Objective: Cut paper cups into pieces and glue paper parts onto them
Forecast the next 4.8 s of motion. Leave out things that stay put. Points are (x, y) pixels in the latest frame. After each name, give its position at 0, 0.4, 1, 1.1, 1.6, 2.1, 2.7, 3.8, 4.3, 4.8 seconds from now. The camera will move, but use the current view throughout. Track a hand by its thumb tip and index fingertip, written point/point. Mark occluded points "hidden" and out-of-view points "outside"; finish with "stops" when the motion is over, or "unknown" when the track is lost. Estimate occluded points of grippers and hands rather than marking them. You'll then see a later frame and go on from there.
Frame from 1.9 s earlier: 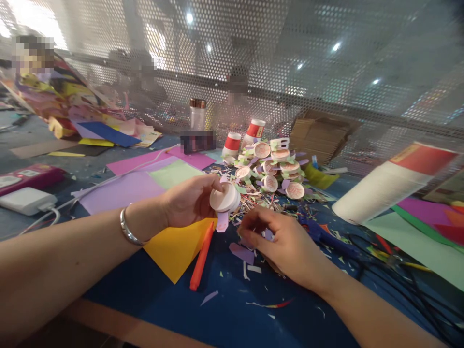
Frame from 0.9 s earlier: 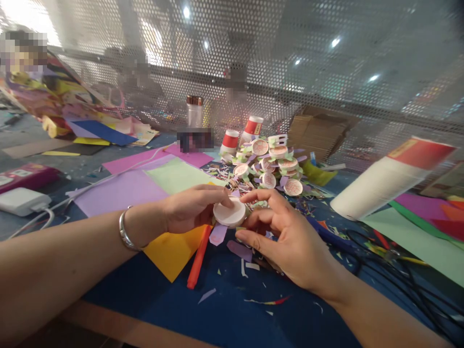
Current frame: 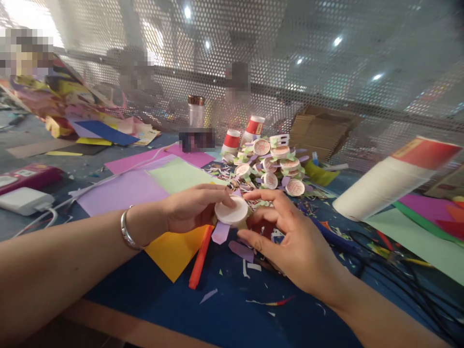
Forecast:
white paper cup base with purple tabs: (231, 211) (229, 204) (231, 205) (230, 205) (230, 202) (231, 200) (229, 194) (237, 206) (238, 207) (242, 212)
small light green paper piece: (243, 225) (244, 218) (244, 217) (244, 217) (244, 215) (249, 205) hidden hidden hidden hidden
left hand: (236, 205)/(234, 205) (231, 198)/(234, 201) (233, 200)/(236, 201) (233, 200)/(236, 200) (232, 198)/(237, 201) (231, 196)/(236, 195) (234, 194)/(231, 188) (244, 209)/(233, 195) (243, 213)/(234, 197) (245, 219)/(235, 206)
right hand: (240, 233)/(243, 201) (249, 222)/(254, 213) (250, 221)/(249, 221) (251, 223)/(248, 222) (252, 223)/(245, 216) (259, 221)/(249, 207) (260, 221)/(249, 192) (263, 216)/(250, 190) (263, 215)/(247, 193) (265, 205)/(262, 187)

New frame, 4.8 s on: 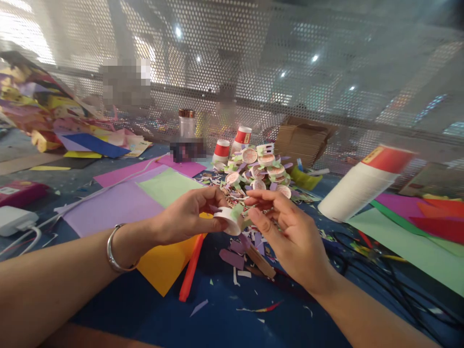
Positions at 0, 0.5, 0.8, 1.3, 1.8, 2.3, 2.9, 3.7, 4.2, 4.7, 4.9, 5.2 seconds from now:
white paper cup base with purple tabs: (230, 220) (231, 226) (230, 220) (229, 222) (229, 218) (223, 202) (229, 216) (228, 235) (222, 202) (226, 200) (227, 203) (221, 196)
left hand: (233, 227)/(223, 215) (234, 228)/(227, 215) (231, 224)/(222, 211) (233, 222)/(223, 208) (234, 214)/(227, 202) (228, 201)/(217, 182) (229, 212)/(219, 184) (235, 230)/(234, 199) (221, 197)/(212, 182) (225, 197)/(211, 184) (226, 198)/(214, 187) (220, 193)/(212, 187)
right hand: (250, 213)/(247, 196) (247, 214)/(243, 200) (246, 212)/(243, 200) (245, 213)/(243, 202) (244, 212)/(242, 201) (251, 201)/(246, 198) (248, 204)/(247, 208) (245, 208)/(245, 216) (247, 206)/(247, 220) (232, 220)/(236, 230) (234, 220)/(238, 230) (242, 215)/(245, 227)

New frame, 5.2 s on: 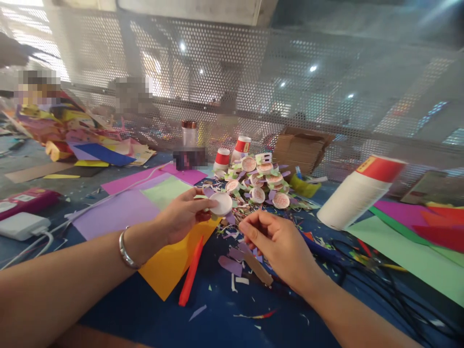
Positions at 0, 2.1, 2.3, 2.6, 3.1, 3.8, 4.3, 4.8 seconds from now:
black smartphone: (190, 159) hidden hidden hidden (109, 296) (115, 291) stops
right hand: (240, 223)/(243, 234) (246, 233)/(246, 240) (244, 235)/(246, 244) (242, 235)/(244, 244) (242, 233)/(241, 242) stops

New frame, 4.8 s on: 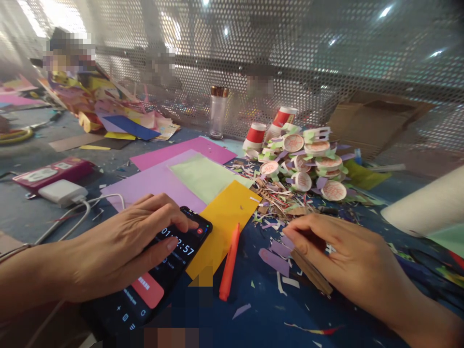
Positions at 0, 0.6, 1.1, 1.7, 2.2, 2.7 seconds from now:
left hand: (169, 237)/(191, 232) (170, 217)/(193, 215) (283, 247)/(301, 235) (323, 207)/(348, 212) unknown
right hand: (297, 228)/(292, 236) (298, 228)/(291, 237) (303, 232)/(305, 247) (329, 225)/(308, 218) (322, 225)/(311, 219) (315, 233)/(304, 226)

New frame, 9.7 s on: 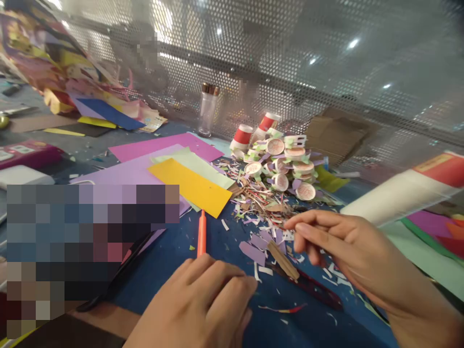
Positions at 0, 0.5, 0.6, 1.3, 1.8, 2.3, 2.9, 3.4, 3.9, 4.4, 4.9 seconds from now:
brown cardboard strips: (283, 261) (283, 261) (283, 261) (283, 261) (283, 261) (283, 261) (283, 261) (283, 261) (283, 259) (284, 266) (272, 277)
left hand: (243, 302)/(259, 293) (254, 295)/(265, 306) (250, 298)/(260, 311) (247, 281)/(264, 283) (245, 274)/(254, 292) (244, 276)/(254, 290) (250, 279)/(259, 292) (263, 296)/(275, 313) (273, 301)/(272, 323) (256, 284)/(285, 265) (253, 280)/(270, 294)
right hand: (292, 227)/(289, 237) (271, 300)/(245, 300) (269, 303)/(241, 297) (274, 277)/(248, 272) (269, 281)/(243, 270) (272, 280)/(242, 262) (275, 278)/(248, 270) (292, 237)/(292, 244) (277, 252)/(273, 250) (272, 278)/(263, 267) (271, 288)/(269, 289)

